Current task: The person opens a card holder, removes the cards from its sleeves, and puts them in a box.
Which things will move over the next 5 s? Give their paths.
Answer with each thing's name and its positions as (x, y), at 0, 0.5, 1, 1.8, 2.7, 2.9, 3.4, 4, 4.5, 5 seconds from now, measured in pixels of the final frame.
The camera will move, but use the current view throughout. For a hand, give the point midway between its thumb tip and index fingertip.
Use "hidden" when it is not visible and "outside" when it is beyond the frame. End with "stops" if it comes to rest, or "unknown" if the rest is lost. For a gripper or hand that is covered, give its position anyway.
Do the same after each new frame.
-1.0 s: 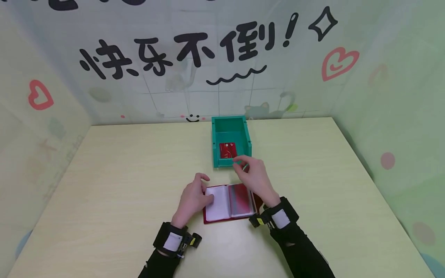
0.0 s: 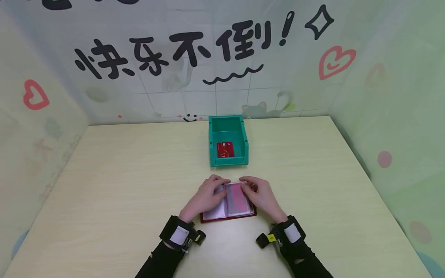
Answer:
red VIP card: (238, 198) (237, 198) (237, 198) (223, 200) (213, 203) (214, 202) (215, 201) (217, 201) (219, 201) (225, 200)
left hand: (225, 185) (224, 184) (222, 182) (219, 181) (204, 198) stops
right hand: (237, 181) (238, 180) (239, 180) (227, 191) (217, 196) (218, 197) (219, 195) (221, 195) (222, 196) (227, 195)

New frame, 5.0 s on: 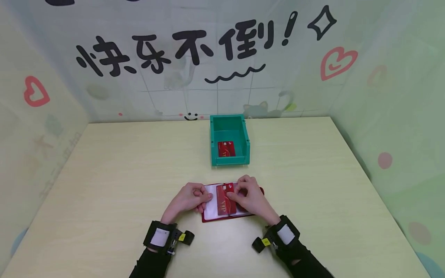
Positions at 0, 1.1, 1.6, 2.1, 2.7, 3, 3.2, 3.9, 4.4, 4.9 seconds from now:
red VIP card: (226, 199) (239, 167) (235, 148) (229, 143) (225, 149) stops
right hand: (228, 194) (239, 164) (234, 142) (227, 136) (225, 143) (224, 145) (224, 145) (220, 163) (231, 186) (236, 184)

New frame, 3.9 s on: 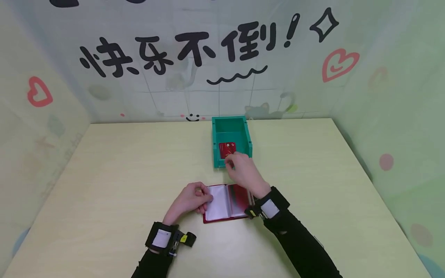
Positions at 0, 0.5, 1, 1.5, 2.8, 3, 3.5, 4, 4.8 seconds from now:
red VIP card: (240, 200) (240, 200) (240, 200) (238, 202) (217, 200) stops
right hand: (222, 164) (233, 187) (237, 185) (239, 185) (224, 193) (223, 193) stops

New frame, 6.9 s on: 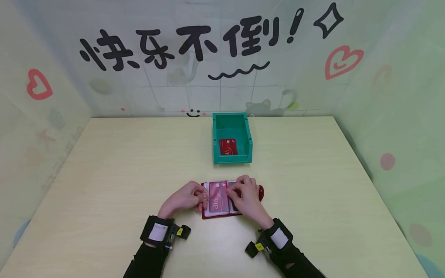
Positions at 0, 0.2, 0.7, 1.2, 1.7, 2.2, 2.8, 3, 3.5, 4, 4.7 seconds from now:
red VIP card: (218, 197) (218, 196) (224, 196) (227, 197) (237, 187) (236, 165) (232, 142) (232, 142) (227, 146) stops
right hand: (225, 190) (225, 188) (229, 187) (229, 190) (238, 180) (237, 161) (232, 137) (231, 136) (227, 139) (224, 144) (221, 141)

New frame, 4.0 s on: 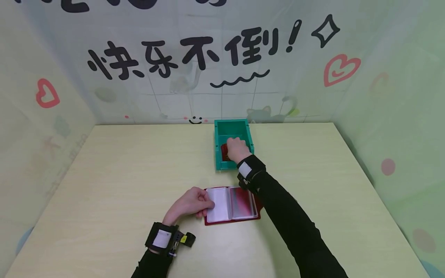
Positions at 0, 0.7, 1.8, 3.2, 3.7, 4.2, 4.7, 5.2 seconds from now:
red VIP card: (242, 202) (242, 202) (242, 202) (242, 202) (239, 199) (226, 200) (218, 203) (222, 204)
left hand: (209, 205) (209, 203) (222, 192) (226, 189) (225, 189) (223, 187) (212, 196) (213, 200)
right hand: (226, 149) (223, 146) (236, 187) (245, 181) (242, 183) (228, 194) (225, 195) (226, 197)

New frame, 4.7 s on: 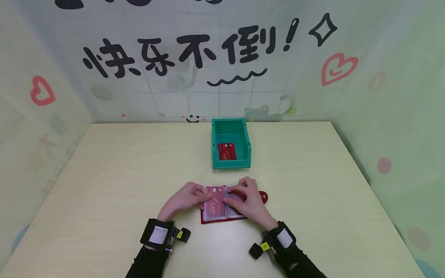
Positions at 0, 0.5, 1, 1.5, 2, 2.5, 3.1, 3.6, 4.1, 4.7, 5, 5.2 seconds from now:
red VIP card: (215, 202) (218, 204) (219, 202) (219, 203) (219, 202) (220, 202) (221, 202) (222, 201) (224, 203) (234, 200) (240, 191) (239, 177)
right hand: (222, 194) (222, 196) (223, 197) (224, 195) (224, 194) (224, 196) (226, 194) (225, 195) (227, 197) (234, 192) (237, 181) (238, 170)

